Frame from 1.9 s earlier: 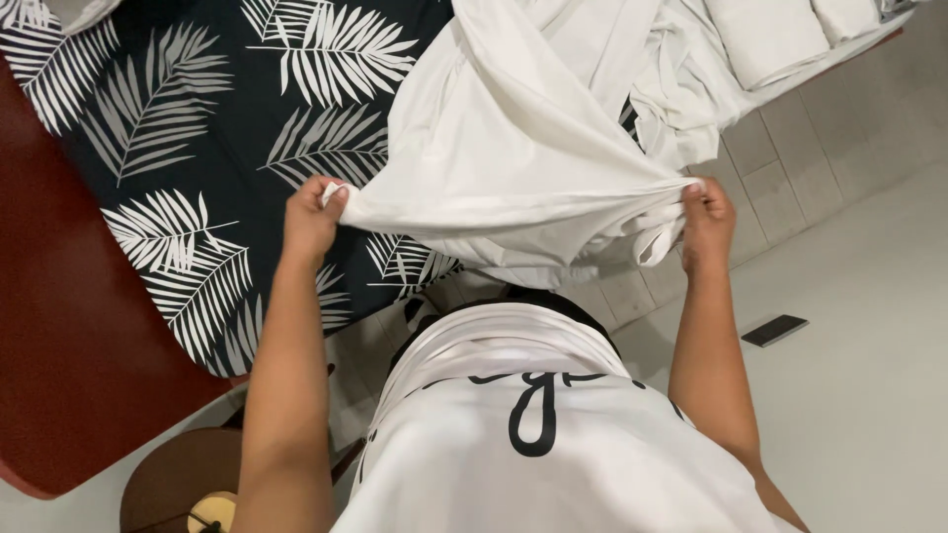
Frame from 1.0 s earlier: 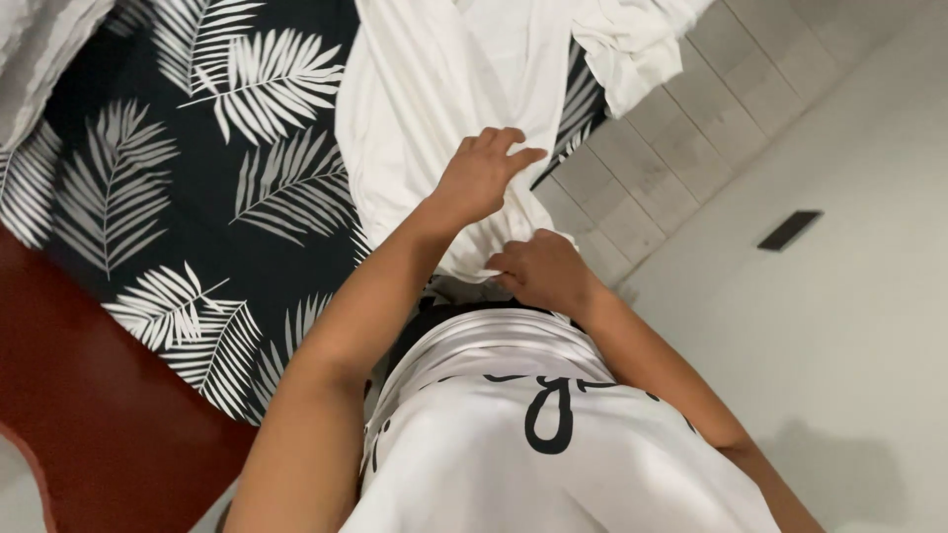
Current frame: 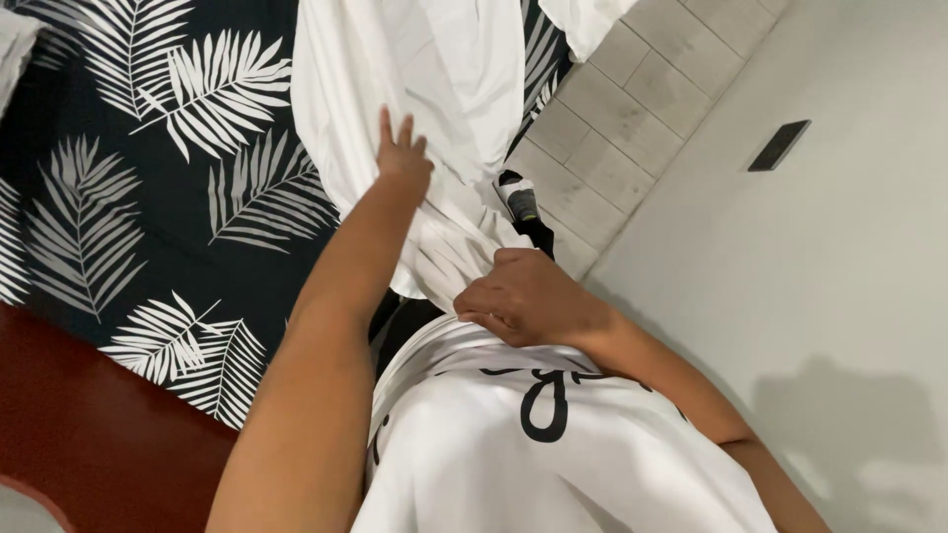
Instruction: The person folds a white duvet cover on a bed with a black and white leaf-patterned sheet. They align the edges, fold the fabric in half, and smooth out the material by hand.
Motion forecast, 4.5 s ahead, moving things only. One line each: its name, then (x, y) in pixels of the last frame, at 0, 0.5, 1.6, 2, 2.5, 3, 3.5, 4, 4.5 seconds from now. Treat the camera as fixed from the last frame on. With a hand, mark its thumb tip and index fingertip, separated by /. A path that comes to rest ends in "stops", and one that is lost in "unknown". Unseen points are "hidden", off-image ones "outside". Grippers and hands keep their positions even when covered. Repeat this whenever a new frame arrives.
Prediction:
white duvet cover: (430, 126) (416, 140) (374, 125) (293, 192) (297, 186) (311, 168) (307, 167) (320, 168) (317, 171)
left hand: (422, 189)/(428, 163) (362, 168)/(358, 135) (152, 65)/(149, 34) (143, 324)/(123, 321) (476, 212)/(459, 154) (449, 171)/(448, 138) (492, 165)/(455, 136) (431, 154)/(425, 158) (534, 167)/(533, 147)
right hand: (467, 317)/(468, 314) (529, 190)/(539, 194) (437, 189)/(432, 145) (371, 265)/(382, 239) (468, 165)/(463, 140) (479, 110)/(476, 84) (469, 74)/(466, 74) (554, 21)/(535, 39) (560, 57)/(534, 83)

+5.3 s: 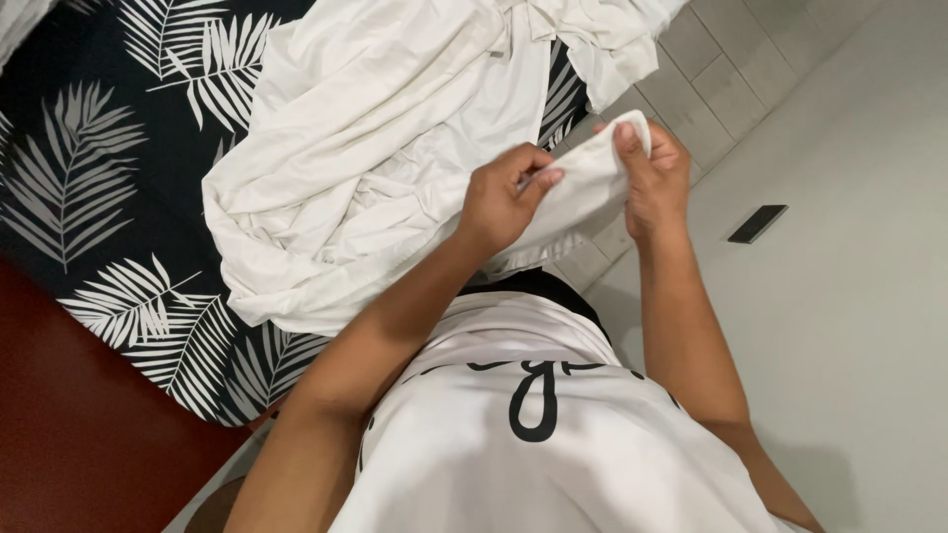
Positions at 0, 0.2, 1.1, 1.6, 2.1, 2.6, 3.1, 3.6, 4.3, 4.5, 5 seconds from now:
white duvet cover: (385, 163) (385, 162) (418, 161) (445, 157) (382, 158) (392, 164) (395, 158) (434, 170) (428, 171) (427, 173) (411, 167)
left hand: (560, 174)/(551, 168) (570, 208)/(562, 193) (543, 214)/(540, 206) (498, 154)/(487, 139) (540, 167)/(527, 173) (473, 195)/(469, 185) (445, 191)/(450, 182) (342, 117)/(347, 132) (404, 169)/(404, 164) (425, 196)/(412, 159) (456, 216)/(457, 199)
right hand: (629, 124)/(612, 131) (641, 138)/(622, 143) (709, 171)/(696, 153) (727, 142)/(704, 134) (556, 185)/(562, 182) (601, 180)/(607, 179) (646, 185)/(651, 180) (748, 161)/(757, 167) (722, 146)/(733, 147) stops

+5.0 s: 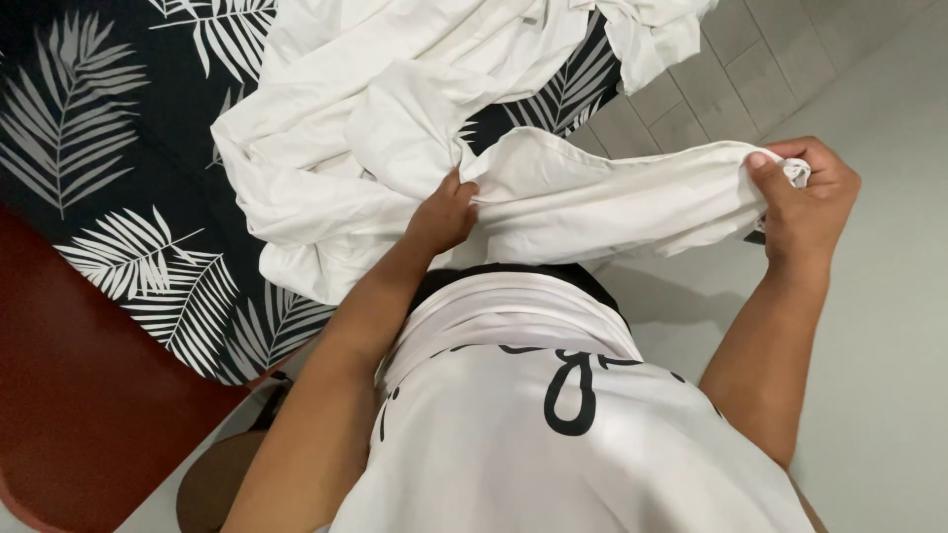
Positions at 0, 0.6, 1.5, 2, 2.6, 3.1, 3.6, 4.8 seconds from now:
white duvet cover: (430, 155) (458, 161) (439, 147) (449, 151) (448, 154) (434, 150) (396, 138) (434, 167)
left hand: (470, 208)/(472, 191) (448, 163)/(452, 164) (481, 215)/(472, 177) (448, 205)/(444, 201) (362, 175)/(350, 163) (419, 166)/(412, 160) (524, 185)/(514, 181) (356, 154)/(372, 138)
right hand: (752, 159)/(760, 159) (755, 164)/(761, 164) (754, 160)/(759, 162) (765, 159)/(772, 161) (724, 153)/(726, 157) (733, 125)/(754, 138) (541, 199)/(544, 194) (724, 144)/(732, 145)

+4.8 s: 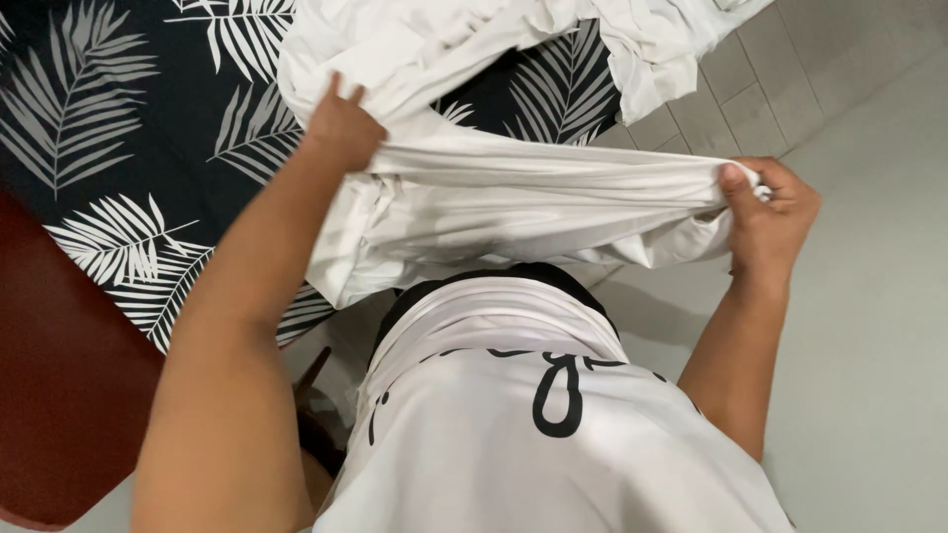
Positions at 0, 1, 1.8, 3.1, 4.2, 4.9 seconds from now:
white duvet cover: (444, 170) (452, 158) (459, 150) (421, 158) (410, 140) (402, 166)
left hand: (368, 153)/(384, 140) (440, 153)/(442, 146) (454, 182)/(455, 161) (482, 169)/(485, 164) unknown
right hand: (722, 167)/(728, 168) (722, 139)/(728, 150) (714, 140)/(720, 148) (613, 181)/(623, 130) outside outside

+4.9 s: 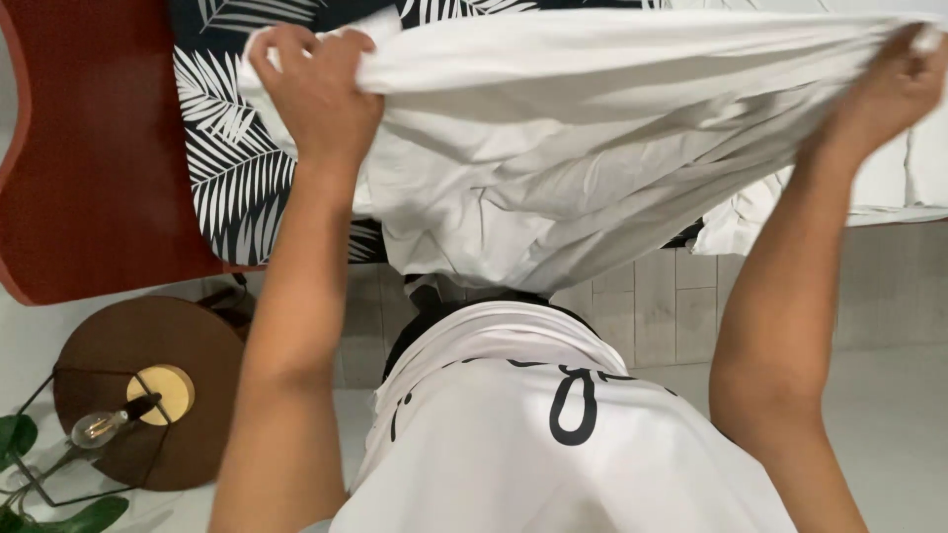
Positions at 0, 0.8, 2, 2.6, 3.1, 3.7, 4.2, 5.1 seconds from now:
white duvet cover: (533, 141) (524, 142) (523, 155) (477, 146) (504, 144) (505, 141) (504, 143) (509, 136)
left hand: (364, 74)/(362, 58) (462, 215)/(456, 200) (424, 116)/(424, 97) (557, 139)/(556, 119) (526, 177)/(517, 154) (496, 174)/(495, 150) (488, 218)/(489, 204) (479, 187)/(479, 169)
right hand: (893, 33)/(876, 50) (760, 102)/(750, 90) (721, 113)/(722, 110) (677, 146)/(692, 173) (704, 186)/(718, 211) (753, 181)/(760, 215) (775, 179)/(778, 215) (781, 186)/(781, 218)

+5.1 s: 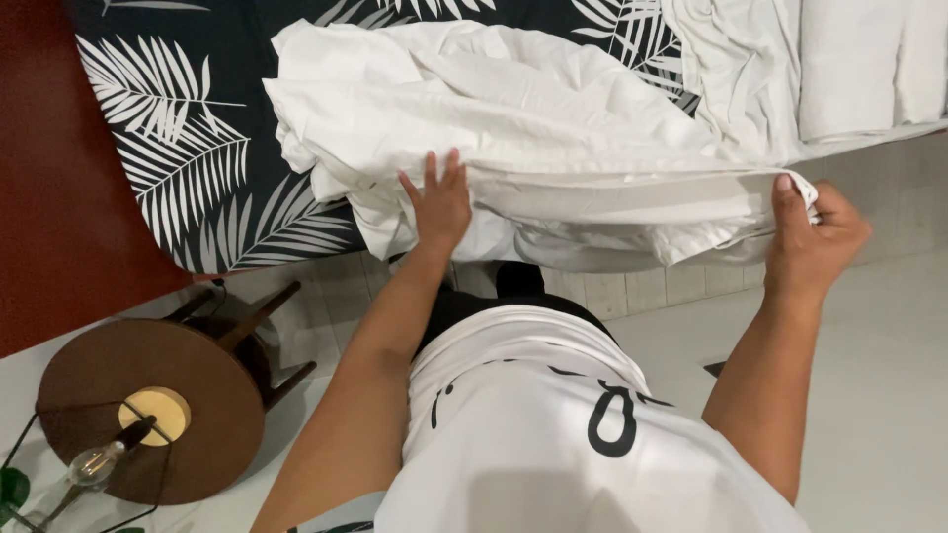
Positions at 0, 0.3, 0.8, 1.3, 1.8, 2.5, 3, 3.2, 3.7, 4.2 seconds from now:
white duvet cover: (496, 141) (510, 151) (514, 176) (521, 188) (445, 178) (474, 173) (438, 182) (436, 185) (452, 181) (469, 183)
left hand: (463, 190)/(461, 170) (376, 153)/(383, 138) (343, 146)/(339, 142) (354, 141)/(358, 129) (541, 196)/(547, 186) (457, 239)/(449, 221) (547, 173)/(554, 160) (548, 176)/(554, 162) (509, 157)/(513, 155) (465, 176)/(486, 155)
right hand: (784, 183)/(785, 215) (773, 173)/(771, 173) (752, 195)/(761, 178) (768, 202)/(770, 176) (542, 213)/(550, 188) (637, 159)/(639, 173) (581, 163)/(593, 170) (581, 161)/(592, 169) (575, 155)/(588, 158) (591, 135)/(603, 143)

